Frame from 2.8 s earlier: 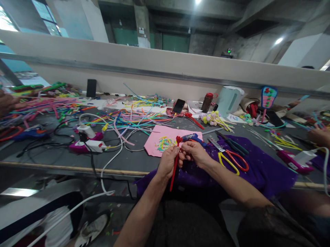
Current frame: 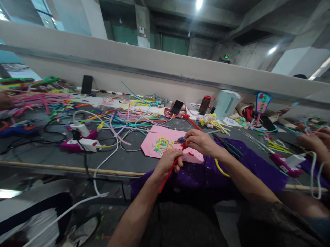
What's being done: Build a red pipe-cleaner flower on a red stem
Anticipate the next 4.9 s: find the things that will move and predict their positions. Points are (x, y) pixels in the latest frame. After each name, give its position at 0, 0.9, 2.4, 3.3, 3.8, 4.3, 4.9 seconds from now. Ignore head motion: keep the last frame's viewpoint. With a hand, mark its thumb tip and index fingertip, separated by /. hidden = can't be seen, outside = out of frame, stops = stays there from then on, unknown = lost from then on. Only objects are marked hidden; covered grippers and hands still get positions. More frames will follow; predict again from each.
red pipe-cleaner flower on stem: (172, 167) (171, 167) (175, 163) (176, 165) (170, 160) (172, 167) (175, 167)
blue hot glue gun: (183, 139) (183, 139) (183, 139) (183, 139) (183, 139) (192, 139) (192, 138)
left hand: (183, 152)/(183, 156) (182, 151)/(183, 156) (170, 145)/(167, 142) (176, 151)/(173, 150) (169, 143)/(166, 145) (175, 148)/(172, 151) (178, 150)/(175, 153)
right hand: (187, 144)/(186, 147) (188, 142)/(185, 144) (174, 155)/(176, 161) (174, 156)/(175, 162) (181, 171)/(182, 178) (196, 140)/(196, 143) (197, 141)/(199, 143)

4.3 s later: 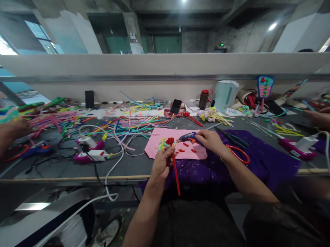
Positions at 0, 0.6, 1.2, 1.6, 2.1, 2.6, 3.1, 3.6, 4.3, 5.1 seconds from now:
blue hot glue gun: (190, 137) (191, 135) (210, 118) (206, 122) (204, 126) (191, 147) (189, 150) (187, 152) stops
right hand: (196, 136)/(197, 139) (198, 137)/(201, 139) (208, 128)/(208, 125) (207, 133)/(202, 130) (211, 128)/(205, 129) (196, 153)/(193, 155) (194, 157)/(191, 160) (191, 158)/(189, 154) (191, 159)/(190, 154) (192, 161)/(191, 157)

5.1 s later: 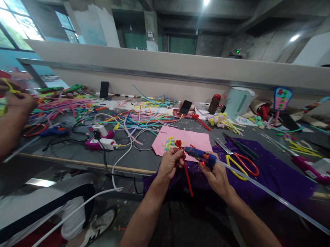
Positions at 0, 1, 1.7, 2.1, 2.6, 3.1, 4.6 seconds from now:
blue hot glue gun: (201, 155) (199, 137) stops
small red pipe-cleaner petal: (184, 152) (184, 152) (184, 152) (184, 152) (184, 152) (185, 153) (193, 143)
right hand: (202, 164)/(200, 159) (200, 138)/(201, 141) (188, 149)/(187, 149) (188, 148)/(189, 145) (187, 151)/(187, 151) (188, 151)/(188, 152) (194, 143)/(191, 143)

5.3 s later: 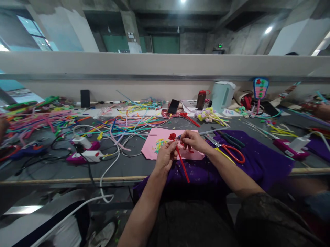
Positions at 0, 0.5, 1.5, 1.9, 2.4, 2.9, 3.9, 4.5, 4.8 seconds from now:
red pipe-cleaner flower on stem: (180, 158) (180, 160) (180, 162) (180, 165) (178, 166) (178, 168) stops
small red pipe-cleaner petal: (181, 141) (179, 138) (174, 143) (174, 144) (174, 144) hidden hidden hidden hidden
left hand: (178, 142)/(177, 144) (177, 144)/(177, 146) (177, 145)/(178, 148) (178, 146)/(179, 152) (177, 146)/(179, 151) (181, 148)/(180, 155) (183, 150)/(181, 155) stops
right hand: (182, 140)/(182, 140) (182, 139)/(181, 139) (178, 147)/(177, 145) (180, 147)/(180, 148) (179, 146)/(179, 147) (186, 143)/(186, 144) (185, 144)/(184, 144) stops

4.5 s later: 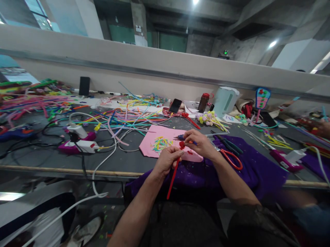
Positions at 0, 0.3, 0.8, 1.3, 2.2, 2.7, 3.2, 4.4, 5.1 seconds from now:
red pipe-cleaner flower on stem: (175, 170) (175, 170) (170, 168) (172, 169) (173, 170) (169, 166) (185, 167) (173, 161) (178, 163)
blue hot glue gun: (181, 137) (181, 137) (181, 137) (181, 137) (181, 137) (181, 137) (190, 137) (205, 130) (201, 146)
left hand: (184, 151)/(181, 156) (184, 151)/(182, 156) (179, 148)/(181, 152) (180, 149)/(182, 153) (181, 149)/(181, 154) (176, 145)/(179, 149) (182, 148)/(182, 153) (170, 143)/(173, 144) (174, 146)/(174, 145)
right hand: (186, 145)/(185, 145) (184, 144)/(184, 145) (192, 137)/(187, 135) (183, 148)/(177, 144) (182, 149)/(177, 140) (194, 134)/(190, 132) (190, 142)/(196, 142) (197, 143)/(197, 136) (198, 156)/(194, 158)

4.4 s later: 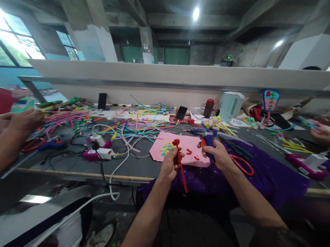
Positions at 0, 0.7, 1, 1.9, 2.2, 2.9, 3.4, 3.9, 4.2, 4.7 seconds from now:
blue hot glue gun: (206, 134) (204, 149) (202, 152) (200, 153) (199, 153) (200, 154) (207, 148) (193, 139) stops
right hand: (203, 147)/(202, 140) (205, 160)/(201, 162) (202, 162)/(198, 162) (201, 162)/(201, 167) (201, 164)/(200, 164) (202, 164)/(200, 163) (207, 157)/(205, 158) (196, 140)/(198, 144) (201, 142)/(202, 142) (189, 149)/(191, 150)

